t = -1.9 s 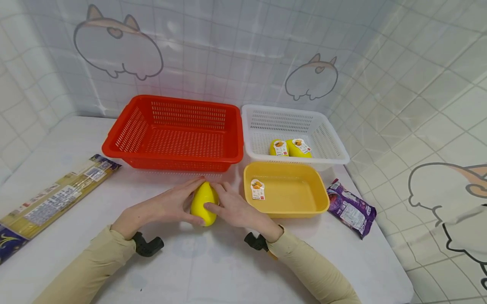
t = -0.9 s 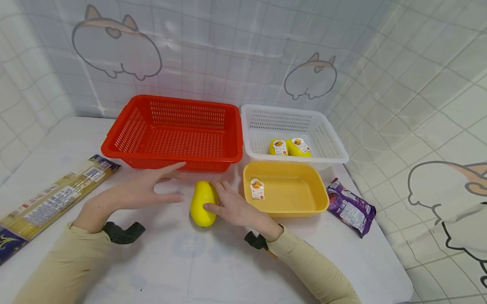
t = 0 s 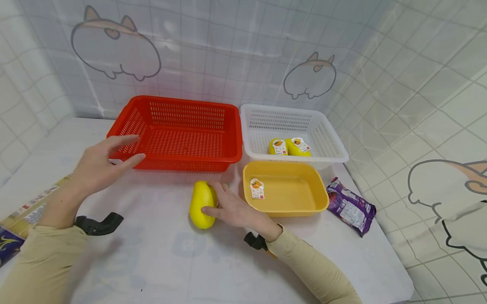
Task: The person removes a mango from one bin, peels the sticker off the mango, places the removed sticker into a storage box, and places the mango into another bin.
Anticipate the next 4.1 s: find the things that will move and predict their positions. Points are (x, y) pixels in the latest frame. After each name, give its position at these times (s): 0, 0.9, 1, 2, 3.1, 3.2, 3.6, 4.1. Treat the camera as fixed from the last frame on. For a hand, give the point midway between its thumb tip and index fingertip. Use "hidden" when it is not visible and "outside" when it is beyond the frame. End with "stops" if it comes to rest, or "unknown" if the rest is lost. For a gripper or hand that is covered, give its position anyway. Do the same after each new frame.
plain yellow mango: (202, 205) (200, 206) (200, 206) (198, 207) (188, 193) (187, 191) (185, 183) (182, 171)
left hand: (131, 146) (109, 139) (107, 140) stops
right hand: (196, 197) (193, 200) (192, 201) (189, 202) (179, 185) (179, 182) (177, 174) (174, 163)

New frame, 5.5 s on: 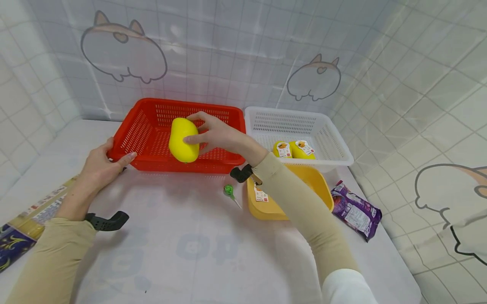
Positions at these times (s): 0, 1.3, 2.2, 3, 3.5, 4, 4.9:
plain yellow mango: (184, 140) (191, 131) (199, 140) (199, 145) (198, 146) stops
right hand: (177, 131) (183, 122) (193, 133) (192, 138) stops

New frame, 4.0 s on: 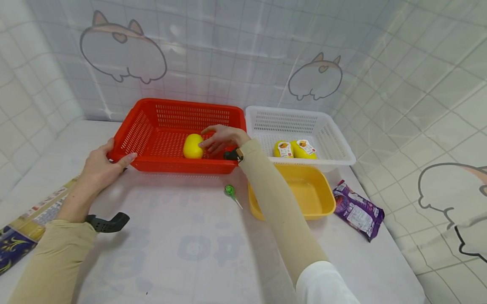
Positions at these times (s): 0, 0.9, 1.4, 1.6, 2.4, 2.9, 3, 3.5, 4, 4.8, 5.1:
right hand: (192, 140) (192, 138) (193, 124) (193, 124) (197, 129) (202, 134) (204, 136) (212, 140) (222, 142) (238, 141) (244, 139)

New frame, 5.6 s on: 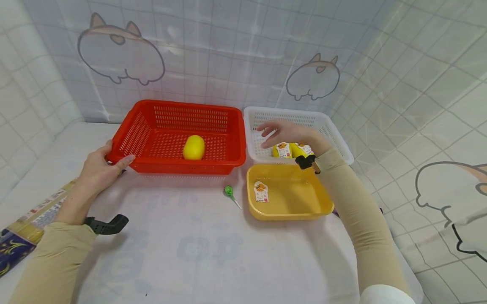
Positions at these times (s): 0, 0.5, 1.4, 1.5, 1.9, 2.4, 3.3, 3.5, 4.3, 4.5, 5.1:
right hand: (253, 139) (263, 135) (274, 143) (275, 143) (275, 145) (272, 149) (272, 154) (273, 154) (272, 151) (270, 149) (269, 145)

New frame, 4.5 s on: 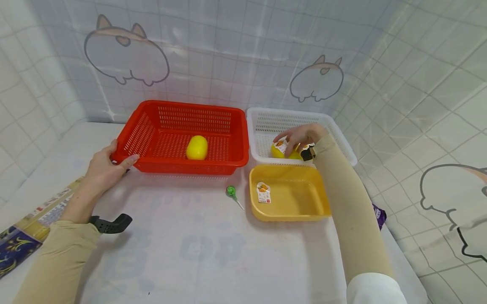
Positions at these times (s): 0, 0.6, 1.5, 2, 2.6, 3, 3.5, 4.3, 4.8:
yellow mango with sticker: (282, 149) (282, 148) (288, 142) (289, 140) (290, 143) (288, 148) (284, 153) (267, 168) (250, 180)
right hand: (273, 150) (271, 146) (277, 139) (279, 136) (280, 140) (278, 146) (274, 152) (257, 167) (240, 179)

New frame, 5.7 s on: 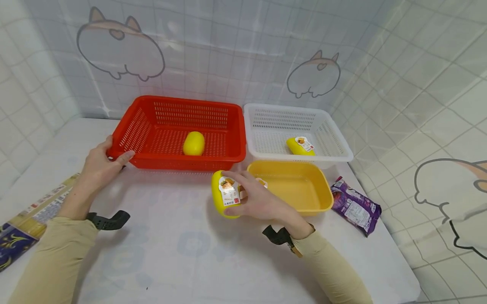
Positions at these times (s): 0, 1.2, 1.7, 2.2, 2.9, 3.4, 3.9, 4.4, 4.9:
yellow mango with sticker: (228, 194) (215, 211) stops
left hand: (111, 141) (111, 141) (111, 141) (112, 137) (177, 174) (198, 204) (206, 206) stops
right hand: (215, 193) (203, 214) (204, 215) (203, 210) (202, 206) (202, 205) (205, 198) (211, 194) (211, 193)

